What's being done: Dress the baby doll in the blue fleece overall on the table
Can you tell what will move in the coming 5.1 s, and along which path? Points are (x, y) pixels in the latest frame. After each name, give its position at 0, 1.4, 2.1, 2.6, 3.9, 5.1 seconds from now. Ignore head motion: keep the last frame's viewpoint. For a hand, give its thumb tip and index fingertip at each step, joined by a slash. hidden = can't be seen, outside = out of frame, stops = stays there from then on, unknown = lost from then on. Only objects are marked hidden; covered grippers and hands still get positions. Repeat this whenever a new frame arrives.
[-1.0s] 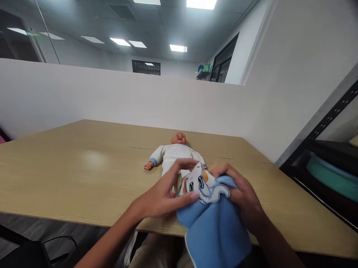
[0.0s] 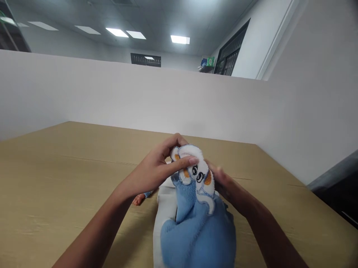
blue fleece overall: (197, 216) (203, 189) (179, 218) (189, 211) outside outside
left hand: (197, 161)/(188, 158) (188, 169)/(188, 160) (182, 176)/(185, 176) (178, 169)/(190, 161) unknown
right hand: (215, 165)/(189, 164) (230, 172)/(222, 163) (204, 248)/(177, 195) (211, 233)/(180, 196) outside outside/(175, 240)

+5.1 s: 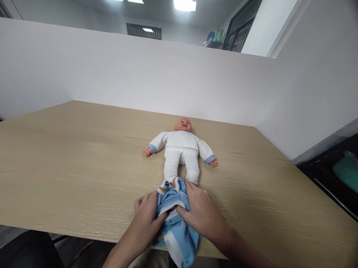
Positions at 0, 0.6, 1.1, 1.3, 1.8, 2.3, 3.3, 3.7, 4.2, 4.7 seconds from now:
blue fleece overall: (176, 217) (176, 190) (182, 192) (184, 192) (190, 193) (191, 190) (202, 193) (198, 186) (198, 184) (199, 199)
left hand: (164, 210)/(167, 196) (166, 180)/(168, 172) (165, 188)/(167, 172) (174, 179)/(174, 161) (194, 180)/(192, 175) (191, 183)/(194, 181) (197, 183)/(199, 186) (195, 192)/(211, 181) (201, 184)/(203, 181) (197, 209)/(206, 196)
right hand: (180, 203)/(178, 187) (182, 188)/(178, 175) (194, 183)/(187, 171) (196, 181)/(188, 169) (206, 186)/(195, 176) (208, 184)/(198, 181) (230, 208)/(200, 197) (213, 177)/(204, 184) (211, 182)/(205, 171) (201, 214)/(202, 195)

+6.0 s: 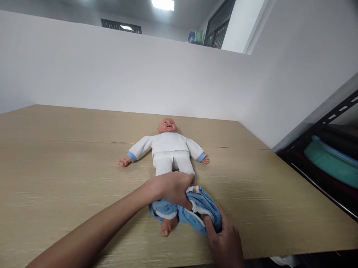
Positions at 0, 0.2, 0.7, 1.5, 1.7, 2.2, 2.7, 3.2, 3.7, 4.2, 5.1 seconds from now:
blue fleece overall: (190, 210) (189, 209) (189, 206) (185, 191) (182, 190) (176, 187) (171, 187) (168, 177) (166, 179) (167, 175) (165, 179)
baby doll: (171, 151) (171, 151) (171, 151) (171, 151) (171, 151) (171, 151) (171, 151) (171, 151) (166, 157) stops
left hand: (191, 211)/(191, 189) (189, 209)/(190, 187) (185, 206)/(189, 185) (179, 207)/(182, 178) (172, 186)/(170, 177) (158, 184)/(155, 179) (154, 172)/(159, 170) (153, 150)/(153, 155) (149, 152)/(155, 152) unknown
right hand: (207, 212)/(207, 205) (206, 212)/(204, 201) (200, 208)/(199, 198) (201, 200)/(197, 184) (200, 172)/(200, 174) (189, 162)/(188, 167) (189, 159)/(188, 162) (184, 151)/(185, 157) (186, 153)/(182, 153) (183, 147)/(182, 149) (185, 161)/(181, 158)

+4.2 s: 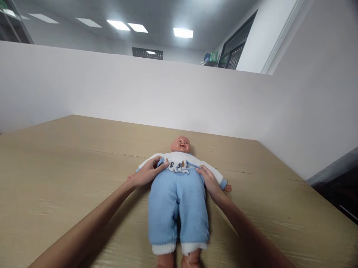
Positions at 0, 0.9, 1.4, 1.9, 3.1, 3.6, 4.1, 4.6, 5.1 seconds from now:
blue fleece overall: (178, 199) (175, 205) (173, 198) (172, 206) (175, 198) (176, 202) (176, 197) (175, 194) (173, 200)
right hand: (197, 169)/(196, 170) (199, 187)/(194, 182) (198, 178)/(193, 172) (199, 180)/(196, 178) (201, 173)/(198, 168) (201, 167)/(201, 171) (157, 160)/(153, 156) (163, 155)/(157, 147) (166, 158)/(156, 156)

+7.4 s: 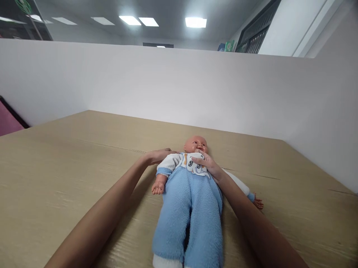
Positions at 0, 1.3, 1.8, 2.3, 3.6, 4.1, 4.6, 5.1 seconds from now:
blue fleece overall: (190, 205) (192, 205) (195, 209) (193, 214) (189, 211) stops
left hand: (182, 155)/(181, 159) (154, 175)/(162, 158) (219, 172)/(217, 164) (219, 177)/(221, 169) (211, 157)/(206, 158) (207, 158)/(206, 156) (209, 161)/(207, 159) (198, 155)/(195, 153)
right hand: (192, 159)/(198, 157) (218, 174)/(222, 168) (243, 202)/(245, 187) (222, 174)/(226, 164) unknown

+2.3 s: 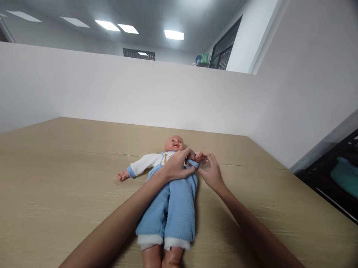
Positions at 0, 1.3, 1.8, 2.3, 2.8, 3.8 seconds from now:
left hand: (192, 166)/(193, 160) (187, 153)/(184, 154) (185, 154)/(184, 152) (187, 156)/(185, 155) (176, 151)/(173, 150) (155, 164)/(153, 168)

